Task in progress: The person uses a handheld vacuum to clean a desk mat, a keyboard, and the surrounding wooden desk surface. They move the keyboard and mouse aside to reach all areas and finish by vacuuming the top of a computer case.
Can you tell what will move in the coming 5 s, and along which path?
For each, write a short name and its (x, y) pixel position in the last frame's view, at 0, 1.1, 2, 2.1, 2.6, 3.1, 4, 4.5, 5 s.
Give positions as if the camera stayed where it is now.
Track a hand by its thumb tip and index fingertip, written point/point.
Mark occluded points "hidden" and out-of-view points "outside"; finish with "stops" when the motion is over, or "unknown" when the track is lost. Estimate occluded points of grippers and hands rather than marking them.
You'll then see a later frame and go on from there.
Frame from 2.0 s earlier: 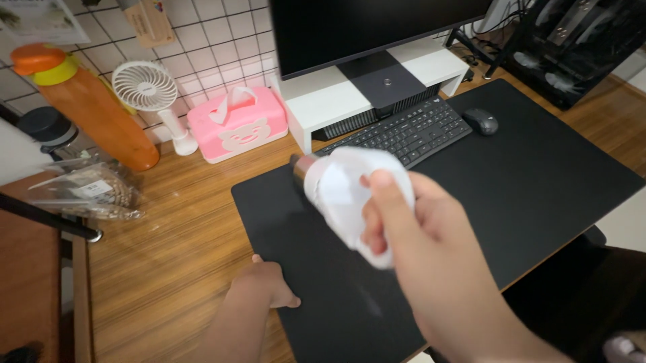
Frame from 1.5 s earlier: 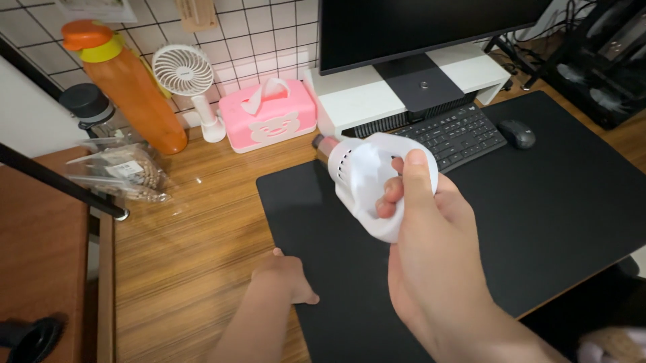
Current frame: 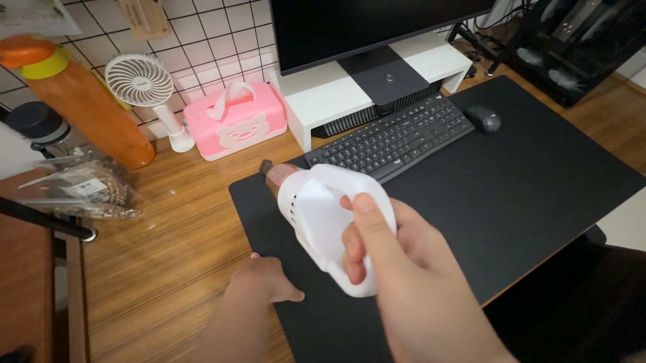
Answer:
white handheld vacuum cleaner: (321, 212) (449, 259) outside outside outside outside outside outside outside
left hand: (298, 301)/(274, 276) (341, 280)/(308, 229) outside/(384, 319) outside/(387, 336) outside/(448, 345) (592, 330)/(546, 289) (625, 223)/(593, 186) (603, 214)/(567, 185) outside/(624, 199)
right hand: (365, 198)/(343, 214) (498, 274)/(478, 266) outside outside outside outside outside outside outside

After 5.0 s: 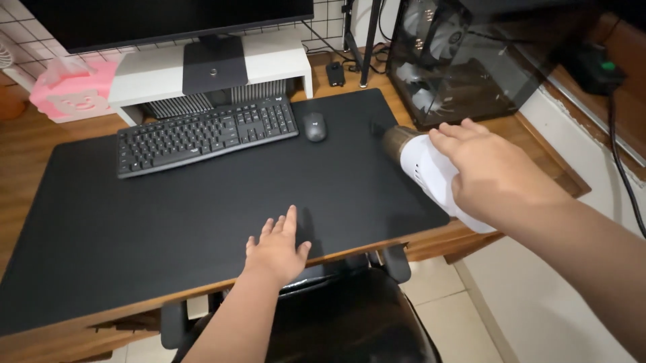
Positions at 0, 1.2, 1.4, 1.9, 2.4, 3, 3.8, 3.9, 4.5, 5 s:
white handheld vacuum cleaner: (426, 164) (409, 161) (384, 168) (322, 189) (290, 205) (230, 222) (159, 253) (167, 257) outside (114, 292)
left hand: (306, 245)/(291, 207) (421, 177)/(415, 182) (426, 189)/(398, 205) (319, 187)/(301, 195) (282, 210)/(265, 214) (200, 225)/(178, 228) (120, 268)/(114, 264) (134, 272)/(130, 266) outside (66, 310)/(61, 301)
right hand: (470, 170)/(433, 132) (409, 173)/(401, 135) (425, 140)/(399, 136) (399, 189)/(374, 201) (426, 175)/(384, 187) (425, 171)/(384, 184) (341, 169)/(306, 186) (326, 168)/(290, 188) (327, 226)/(286, 248) (315, 207)/(275, 228)

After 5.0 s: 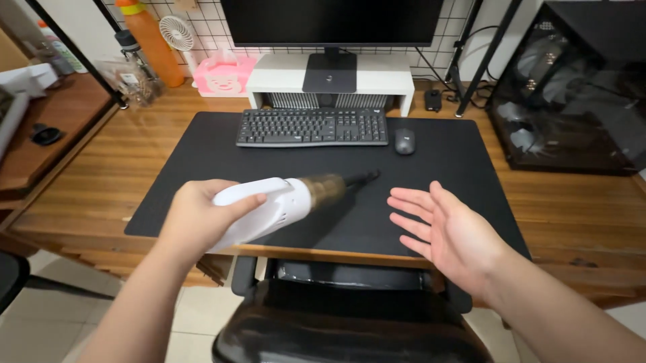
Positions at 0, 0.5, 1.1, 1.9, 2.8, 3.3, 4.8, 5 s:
white handheld vacuum cleaner: (280, 203) (146, 210) (138, 196) (283, 199) outside outside outside outside
left hand: (260, 200)/(248, 198) (110, 209)/(107, 211) (131, 210)/(166, 210) (271, 195)/(284, 229) outside outside outside outside
right hand: (435, 180)/(392, 194) (284, 183)/(262, 199) (127, 217)/(151, 206) (296, 199)/(306, 184) unknown

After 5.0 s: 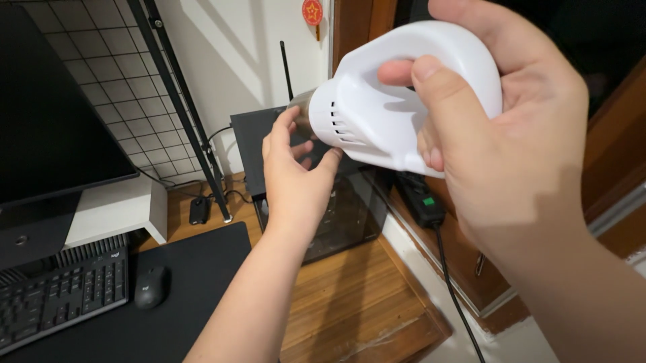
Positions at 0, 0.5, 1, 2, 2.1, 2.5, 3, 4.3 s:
white handheld vacuum cleaner: (373, 113) (406, 120) (434, 120) (477, 182) (492, 196) (510, 219) (494, 215) (520, 175)
left hand: (340, 153)/(296, 108) (308, 188)/(289, 159) (285, 220)/(279, 195) (315, 231)/(307, 194) (311, 236)/(302, 196) (299, 241)/(279, 188) (290, 243)/(264, 190) (282, 238)/(253, 182)
right hand: (430, 70)/(432, 15) (509, 54)/(506, 19) (569, 49)/(562, 52) outside outside outside outside outside

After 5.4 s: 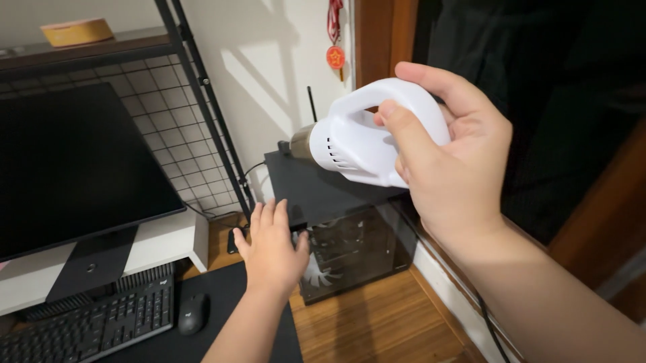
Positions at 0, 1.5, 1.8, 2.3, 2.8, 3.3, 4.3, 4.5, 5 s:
white handheld vacuum cleaner: (353, 144) (503, 220) (559, 286) outside outside outside outside outside outside
left hand: (302, 237)/(280, 200) (315, 265)/(292, 228) (322, 279)/(293, 238) outside/(286, 320) outside outside outside outside outside
right hand: (390, 105)/(397, 73) outside/(635, 82) outside outside outside outside outside outside outside

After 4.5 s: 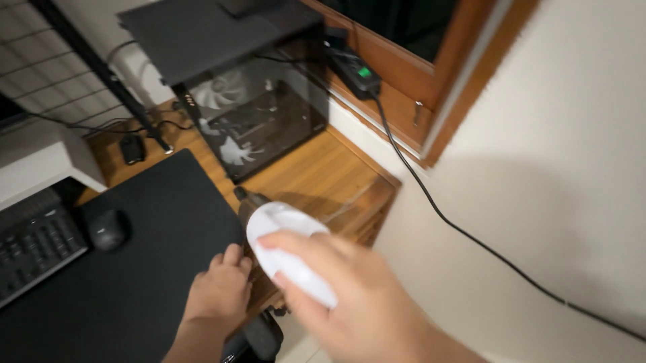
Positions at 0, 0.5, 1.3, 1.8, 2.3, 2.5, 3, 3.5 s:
white handheld vacuum cleaner: (279, 232) (352, 207) (396, 172) (403, 192) (423, 247) (429, 288) outside hidden
left hand: (251, 288)/(248, 269) (256, 285)/(258, 275) (269, 284)/(265, 278) (308, 251)/(316, 205) (310, 264)/(311, 207) (309, 293)/(306, 232) outside/(274, 297) outside
right hand: (281, 281)/(268, 242) (377, 217)/(370, 185) (413, 178)/(413, 146) (417, 192)/(417, 158) (441, 251)/(441, 209) (444, 292)/(449, 254) outside unknown

